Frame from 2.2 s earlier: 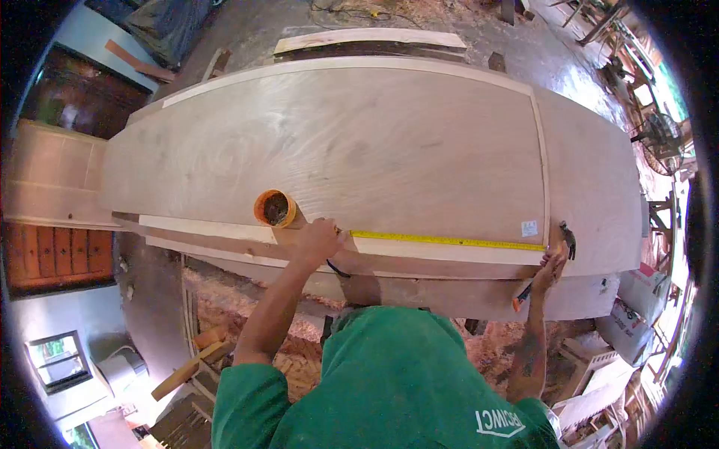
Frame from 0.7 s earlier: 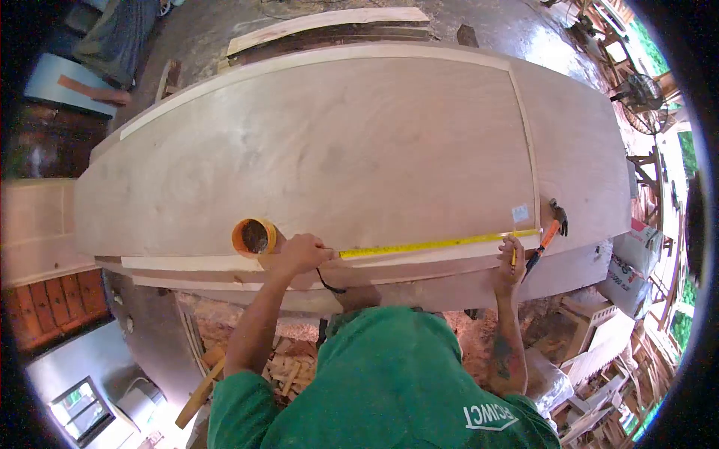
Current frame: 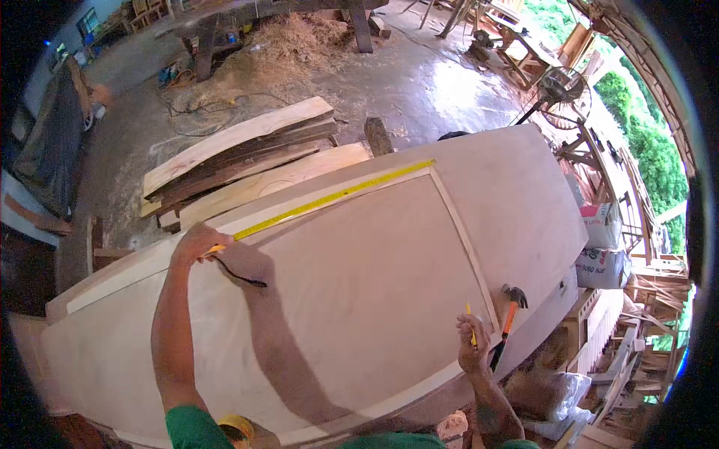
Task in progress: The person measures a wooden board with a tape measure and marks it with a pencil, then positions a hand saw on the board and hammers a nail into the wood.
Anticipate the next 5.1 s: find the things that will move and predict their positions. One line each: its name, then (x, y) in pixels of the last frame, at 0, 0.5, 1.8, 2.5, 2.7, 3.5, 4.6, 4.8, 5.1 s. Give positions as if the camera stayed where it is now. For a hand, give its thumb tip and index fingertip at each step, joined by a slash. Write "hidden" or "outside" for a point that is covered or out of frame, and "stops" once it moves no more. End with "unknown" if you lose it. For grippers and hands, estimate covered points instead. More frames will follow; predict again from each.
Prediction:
yellow tape measure: (218, 246) (223, 241) (226, 241) (235, 273) (272, 357) (319, 420) (309, 432) (248, 448) (200, 440)
yellow pencil: (471, 326) (377, 202) (298, 197) (348, 247) (400, 372) outside outside outside outside
left hand: (232, 239)/(219, 251) (220, 240)/(214, 244) (224, 244)/(213, 244) (238, 273)/(229, 275) (278, 358)/(264, 357) (327, 424)/(313, 418) (310, 440)/(302, 432) outside/(247, 445) (201, 441)/(196, 437)
right hand: (466, 326)/(464, 320) (348, 199)/(345, 206) (282, 214)/(284, 215) (319, 253)/(322, 254) (369, 378)/(370, 372) outside outside outside outside

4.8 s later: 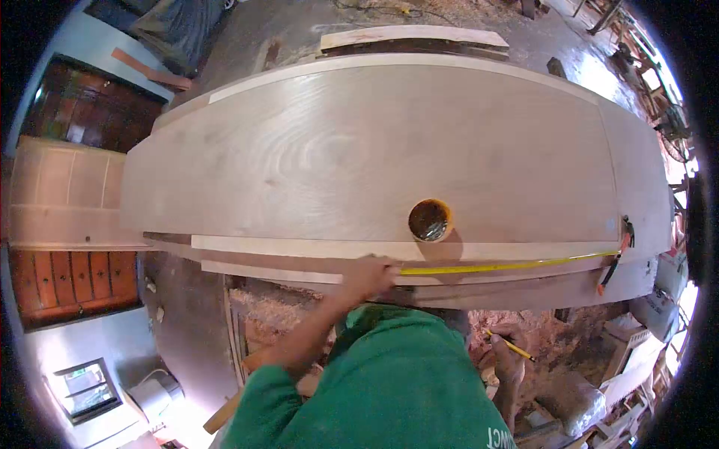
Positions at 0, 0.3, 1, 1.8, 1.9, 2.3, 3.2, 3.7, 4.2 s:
yellow tape measure: (391, 272) (333, 249) (336, 249) (337, 249) (337, 250) (336, 251) (336, 252) (336, 132) (339, 78)
yellow pencil: (512, 346) (466, 331) (461, 316) (527, 268) (528, 268) (529, 272) (534, 279) (569, 133) (534, 106)
left hand: (395, 271)/(390, 268) (335, 249)/(327, 247) (335, 247)/(325, 247) (340, 245)/(326, 245) (340, 247)/(327, 246) (339, 246)/(325, 248) (339, 248)/(328, 253) (350, 124)/(341, 137) (350, 70)/(344, 80)
right hand: (494, 337)/(492, 332) (448, 324)/(448, 316) (437, 307)/(438, 300) (522, 257)/(527, 261) (520, 257)/(526, 260) (520, 258)/(529, 259) (529, 262)/(531, 268) (561, 118)/(563, 119) (526, 97)/(529, 97)

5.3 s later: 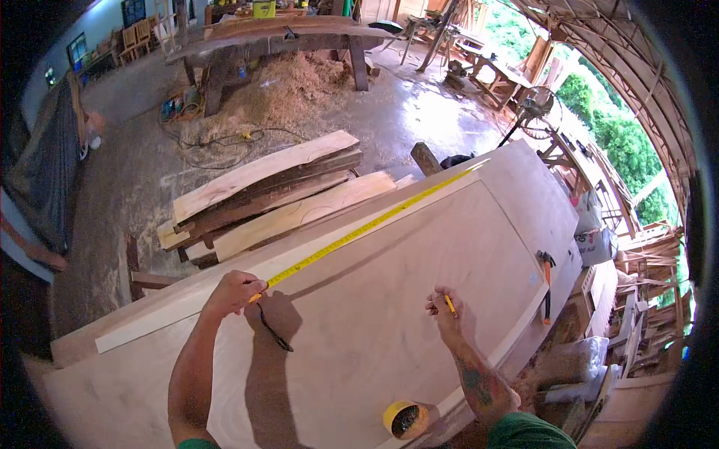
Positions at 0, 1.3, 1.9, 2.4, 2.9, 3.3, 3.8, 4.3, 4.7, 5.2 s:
yellow tape measure: (256, 295) (225, 300) (222, 303) (221, 304) (221, 304) (222, 303) (224, 318) outside outside outside
yellow pencil: (449, 304) (379, 270) (277, 264) (274, 265) (271, 265) (274, 263) (445, 346) (494, 347) hidden hidden
left hand: (264, 286)/(261, 294) (224, 299)/(216, 301) (225, 301)/(215, 298) (223, 301)/(215, 297) (225, 302)/(218, 295) (225, 301)/(217, 295) (222, 312)/(214, 313) outside outside outside
right hand: (439, 295)/(436, 292) (346, 265)/(341, 262) (263, 281)/(264, 281) (258, 281)/(259, 283) (257, 284)/(258, 286) (259, 282)/(259, 282) (417, 353)/(415, 344) (480, 341)/(465, 343) (516, 322)/(499, 316) (469, 393)/(454, 393)

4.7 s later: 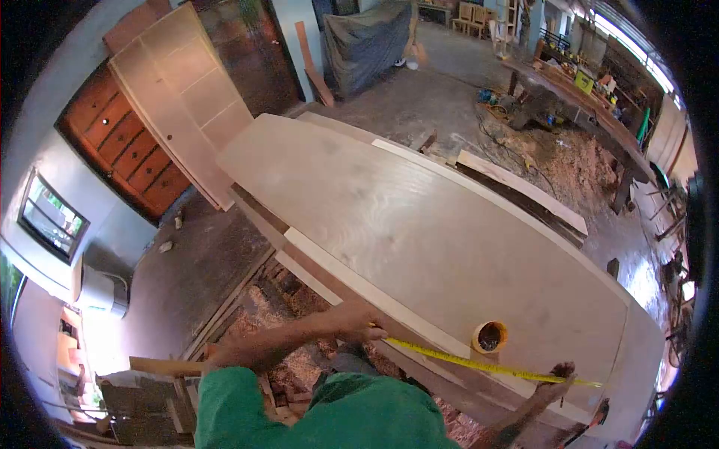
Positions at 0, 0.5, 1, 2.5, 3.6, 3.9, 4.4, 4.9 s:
yellow tape measure: (375, 330) (310, 292) (340, 290) (301, 244) (300, 246) (301, 245) (304, 241) (349, 205)
left hand: (382, 332)/(379, 328) (309, 298)/(320, 292) (343, 294)/(342, 292) (299, 241)/(297, 241) (301, 244)/(300, 244) (302, 244)/(301, 244) (306, 239)/(303, 242) (351, 204)/(346, 211)
right hand: (576, 376)/(572, 362) (511, 388)/(503, 381) (504, 385)/(500, 382) (466, 362)/(457, 362) (458, 358)/(453, 360) (455, 350)/(446, 350) (467, 374)/(458, 378) (542, 330)/(536, 337)

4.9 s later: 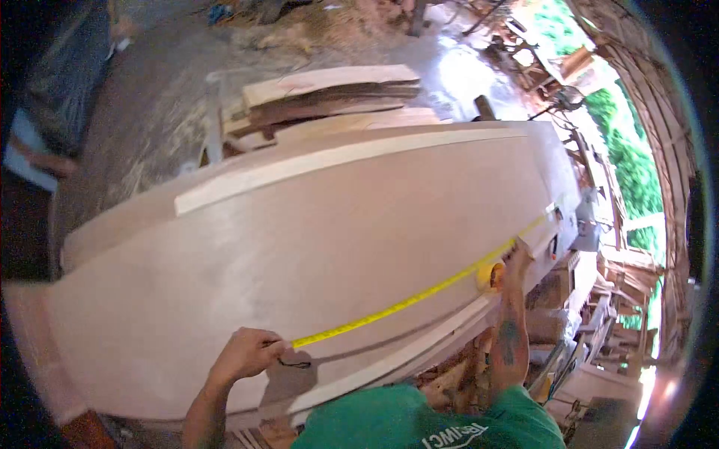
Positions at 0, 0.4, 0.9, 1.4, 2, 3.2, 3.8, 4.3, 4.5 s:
yellow tape measure: (281, 347) (248, 256) (195, 238) (191, 228) (186, 239) (187, 213) (182, 216) stops
yellow pencil: hidden hidden hidden hidden hidden (265, 165) (254, 155) (255, 168) (251, 169)
left hand: (288, 349)/(284, 351) (253, 253)/(247, 261) (201, 238)/(195, 242) (194, 228)/(191, 234) (190, 238)/(187, 243) (186, 211)/(179, 213) stops
right hand: (517, 239)/(517, 248) (461, 168)/(461, 176) (429, 161)/(425, 169) (421, 162)/(421, 168) (420, 156)/(420, 163) (242, 179)/(239, 179) (232, 168)/(230, 170) (239, 185)/(240, 185) (234, 184)/(235, 187)

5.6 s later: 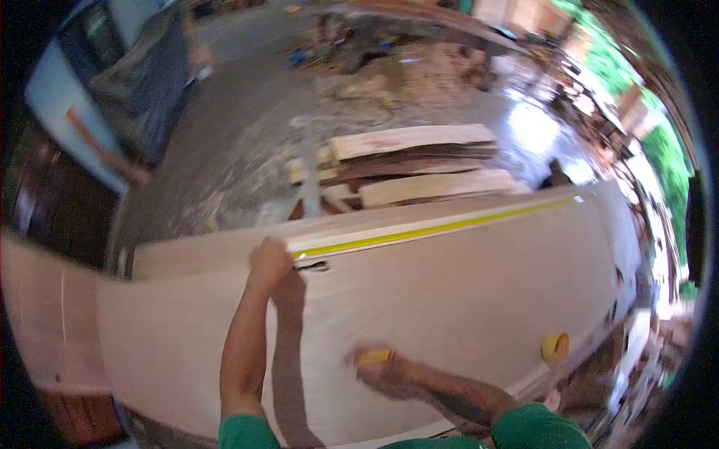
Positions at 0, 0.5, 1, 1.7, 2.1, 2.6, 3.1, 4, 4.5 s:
yellow tape measure: (286, 257) (393, 409) hidden hidden hidden hidden (496, 343) stops
yellow pencil: (373, 359) (473, 435) outside hidden hidden hidden hidden (649, 288) (600, 295)
hand saw: hidden hidden (603, 441) (603, 441) hidden hidden hidden (604, 341) (583, 315)
left hand: (284, 257)/(278, 255) (408, 404)/(404, 406) (522, 368)/(508, 350) (578, 316)/(569, 299) unknown
right hand: (357, 366)/(354, 362) (465, 436)/(457, 427) (577, 445)/(575, 442) (596, 435)/(595, 436) unknown

